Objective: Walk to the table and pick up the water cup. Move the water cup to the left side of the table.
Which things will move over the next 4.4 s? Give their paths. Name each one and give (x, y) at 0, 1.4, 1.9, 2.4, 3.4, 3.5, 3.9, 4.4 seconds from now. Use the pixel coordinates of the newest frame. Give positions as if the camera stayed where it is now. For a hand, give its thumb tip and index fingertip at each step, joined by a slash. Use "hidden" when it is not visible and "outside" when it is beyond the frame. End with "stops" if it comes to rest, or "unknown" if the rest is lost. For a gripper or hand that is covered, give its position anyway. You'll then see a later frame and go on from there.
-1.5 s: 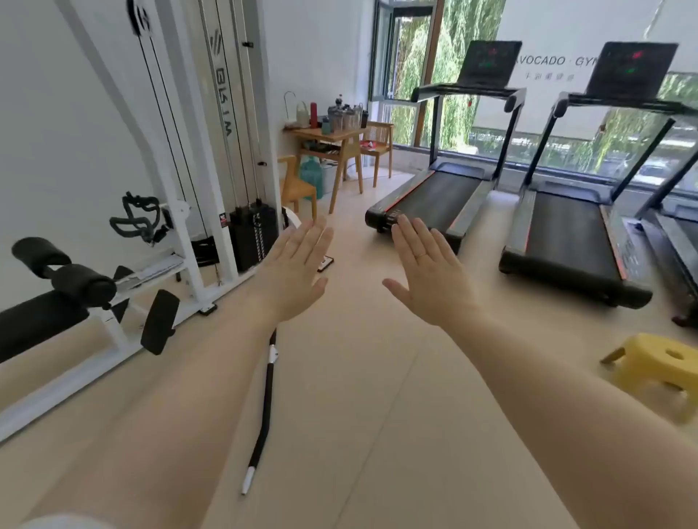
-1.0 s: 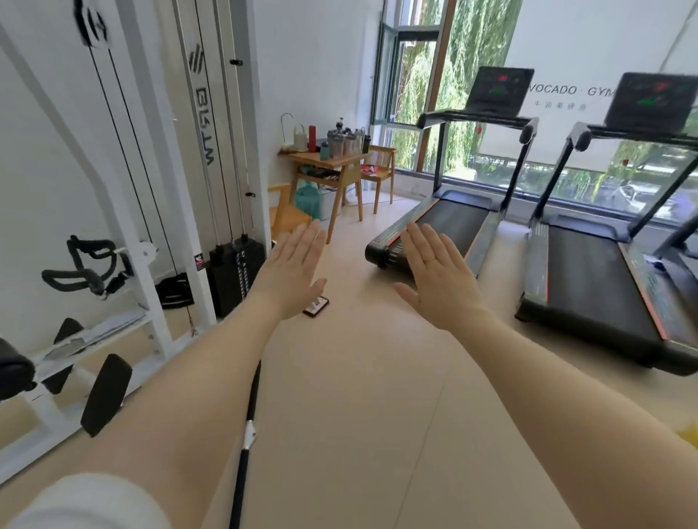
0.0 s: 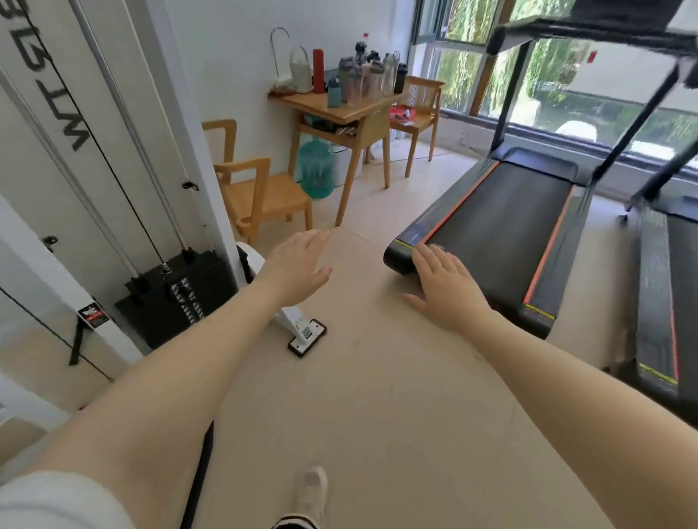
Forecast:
small teal bottle with blue lid: (334, 95) (334, 95) (337, 90) (334, 101) (315, 93) (311, 93) (300, 88) (306, 77)
clear shaker with gray lid and red label: (353, 85) (353, 85) (355, 80) (355, 83) (330, 59) (325, 63) (313, 73) (315, 69)
left hand: (329, 263)/(325, 226) (347, 95)/(345, 94) (344, 74)/(338, 70) (341, 90)/(332, 81) (319, 86)/(309, 78) (315, 85)/(305, 78) (302, 83)/(294, 75) (306, 67)/(297, 59)
right hand: (401, 289)/(413, 241) (368, 102)/(370, 106) (357, 67)/(360, 61) (354, 72)/(348, 64) (333, 56)/(324, 46) (328, 60)/(319, 50) (314, 70)/(306, 63) (323, 53)/(317, 50)

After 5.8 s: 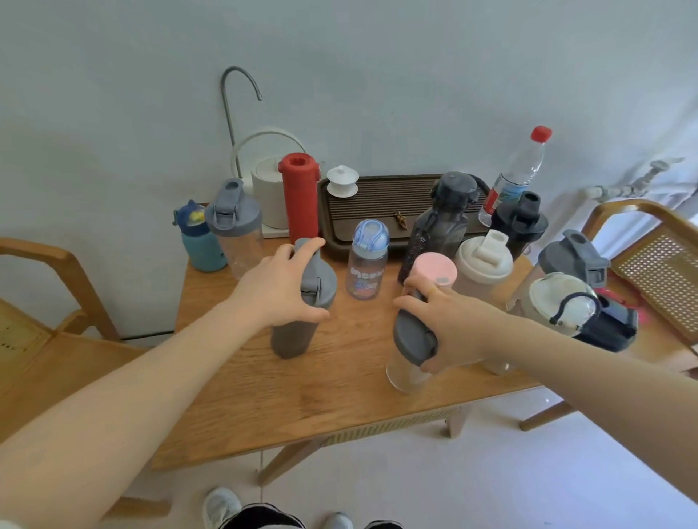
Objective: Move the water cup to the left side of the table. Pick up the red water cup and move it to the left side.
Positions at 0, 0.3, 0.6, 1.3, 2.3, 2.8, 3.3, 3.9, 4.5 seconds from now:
small teal bottle with blue lid: (201, 240) (201, 240) (201, 240) (189, 238) (204, 269) stops
clear shaker with gray lid and red label: (237, 227) (237, 227) (237, 227) (237, 227) (232, 229) (244, 249) stops
tall smoky gray shaker: (303, 303) (266, 278) (207, 280) (97, 223) (198, 207) (211, 204) (194, 207) (187, 203) (217, 196)
clear shaker with dark gray lid: (412, 349) (327, 321) (295, 317) (300, 305) stops
tall red thermos: (301, 199) (301, 199) (301, 199) (301, 199) (301, 199) (301, 199) (275, 199) (223, 203) (223, 146)
left hand: (332, 313)/(325, 233) (282, 282)/(263, 202) (215, 276)/(189, 197) (98, 214)/(76, 152) (191, 200)/(186, 153) (207, 200)/(198, 154) (195, 196)/(175, 152) (193, 196)/(157, 148) (213, 192)/(180, 152)
right hand: (418, 371)/(389, 301) (330, 334)/(312, 275) (288, 332)/(265, 273) (182, 224)/(185, 207) (206, 225)/(221, 179) (217, 184)/(241, 161) (249, 180)/(259, 152) (202, 192)/(208, 154) (193, 124)/(205, 82)

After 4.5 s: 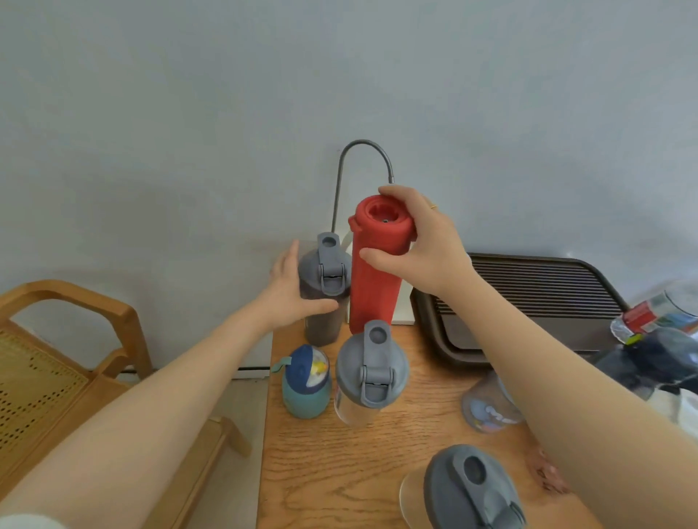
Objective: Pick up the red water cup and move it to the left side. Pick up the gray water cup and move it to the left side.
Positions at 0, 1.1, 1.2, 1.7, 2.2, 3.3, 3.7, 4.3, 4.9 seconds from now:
tall smoky gray shaker: (325, 288) (321, 293) (333, 295) (399, 300) (410, 300) (415, 305) (415, 304) (417, 303) (430, 324)
tall red thermos: (377, 265) (275, 272) (283, 274) (354, 302) (367, 298) (374, 298) (376, 296) (373, 295) (365, 301)
left hand: (335, 299)/(296, 238) (294, 279)/(269, 237) (300, 280)/(279, 238) (366, 316)/(361, 263) (379, 320)/(369, 266) (387, 295)/(392, 260) (387, 291)/(384, 276) (384, 291)/(379, 269) (524, 300)/(527, 278)
right hand: (362, 252)/(375, 190) (319, 299)/(314, 232) (335, 296)/(327, 235) (396, 320)/(396, 250) (404, 311)/(425, 244) (414, 317)/(434, 265) (409, 315)/(433, 265) (401, 305)/(438, 263) (526, 287)/(522, 268)

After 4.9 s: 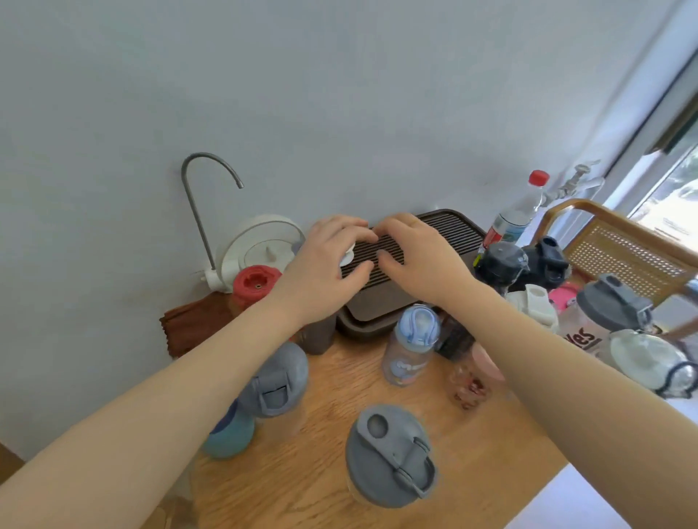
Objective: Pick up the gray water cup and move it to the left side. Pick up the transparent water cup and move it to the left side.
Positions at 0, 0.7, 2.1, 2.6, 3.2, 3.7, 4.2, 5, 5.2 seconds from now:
large black translucent DODGE bottle: (485, 286) (485, 286) (553, 253) (546, 266) (605, 161) (136, 141) (31, 284) (159, 333) (160, 326)
clear straw bottle with white lid and navy loop: (638, 371) (638, 371) (640, 385) (568, 375) (626, 235) (311, 176) (150, 248) (199, 307) (198, 303)
left hand: (373, 260)/(374, 240) (533, 278)/(483, 228) (565, 248)/(535, 214) (552, 264)/(518, 227) (610, 128)/(533, 71) (133, 68)/outside (54, 260)/outside (174, 340)/(142, 307) (186, 324)/(136, 311)
right hand: (378, 248)/(373, 232) (624, 266)/(618, 246) (665, 422)/(615, 329) (576, 408)/(573, 346) (638, 217)/(622, 178) (277, 157)/(301, 87) (122, 254)/(146, 179) (191, 322)/(197, 259) (195, 321)/(199, 260)

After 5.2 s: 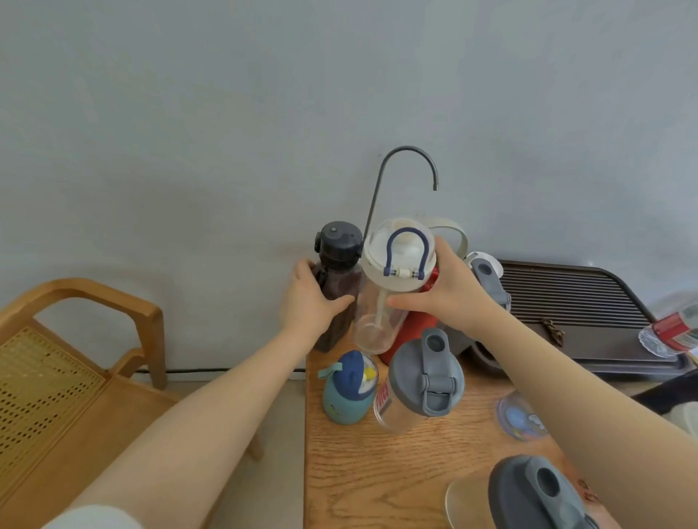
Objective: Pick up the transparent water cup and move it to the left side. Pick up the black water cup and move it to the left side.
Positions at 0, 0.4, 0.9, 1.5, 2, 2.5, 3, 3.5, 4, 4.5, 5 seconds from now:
tall red thermos: (412, 325) (412, 325) (412, 325) (412, 325) (412, 325) (412, 325) (412, 325) (412, 325) (421, 304) (422, 310) (435, 310)
large black translucent DODGE bottle: (336, 287) (322, 290) (321, 318) (321, 318) (322, 290) (323, 291) (326, 302) (326, 304) (325, 305) (326, 301) (329, 298)
clear straw bottle with white lid and navy loop: (390, 284) (378, 286) (374, 288) (373, 296) (367, 309) (369, 303) (371, 313) (374, 310) (375, 312) stops
left hand: (353, 294)/(316, 266) (347, 293)/(294, 254) (375, 304)/(383, 219) (377, 306)/(382, 232) (342, 291)/(317, 217) (336, 306)/(319, 246) (338, 315)/(326, 263) (344, 320)/(330, 269) (335, 337)/(308, 274) (328, 353)/(314, 310) (330, 352)/(310, 315)
right hand: (388, 300)/(404, 245) (370, 300)/(387, 251) (369, 304)/(380, 251) (371, 312)/(368, 234) (367, 322)/(365, 258) (376, 314)/(368, 257) (373, 321)/(362, 253) (382, 326)/(382, 259) (422, 320)/(424, 271) (421, 313)/(430, 260) (369, 322)/(359, 263)

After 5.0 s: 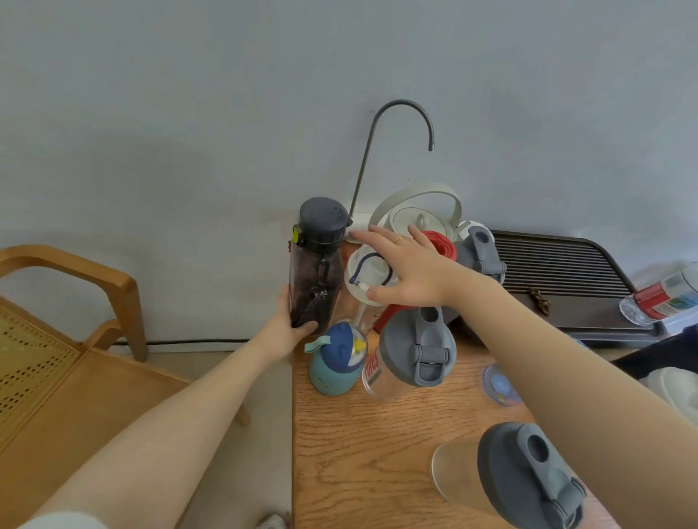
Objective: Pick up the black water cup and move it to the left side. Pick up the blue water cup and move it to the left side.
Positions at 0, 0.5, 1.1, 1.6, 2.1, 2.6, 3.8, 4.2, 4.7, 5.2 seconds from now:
small teal bottle with blue lid: (337, 359) (337, 359) (343, 361) (335, 381) (507, 365) (499, 347) (481, 384) (513, 435) stops
clear shaker with gray lid and red label: (409, 354) (409, 354) (414, 360) (421, 363) (532, 472) (434, 370) (353, 369) (353, 369) (359, 372) (338, 364)
clear shaker with dark gray lid: (509, 474) (509, 474) (509, 474) (509, 474) (509, 474) (509, 474) (509, 474) (513, 472) (448, 412) (387, 361)
left hand: (318, 323)/(297, 286) (324, 312)/(295, 250) (369, 375)/(343, 310) (364, 386)/(342, 333) (618, 382)/(573, 273) (455, 374)/(420, 298) (565, 471)/(539, 396) outside/(539, 400) (391, 353)/(351, 286) (362, 361)/(330, 277)
right hand: (361, 292)/(350, 230) (380, 296)/(354, 221) (427, 348)/(410, 304) (437, 375)/(428, 303) (532, 431)/(488, 314) (502, 377)/(507, 320) (478, 415)/(487, 367) (566, 472)/(561, 389) (483, 459)/(462, 382) (400, 383)/(384, 317)

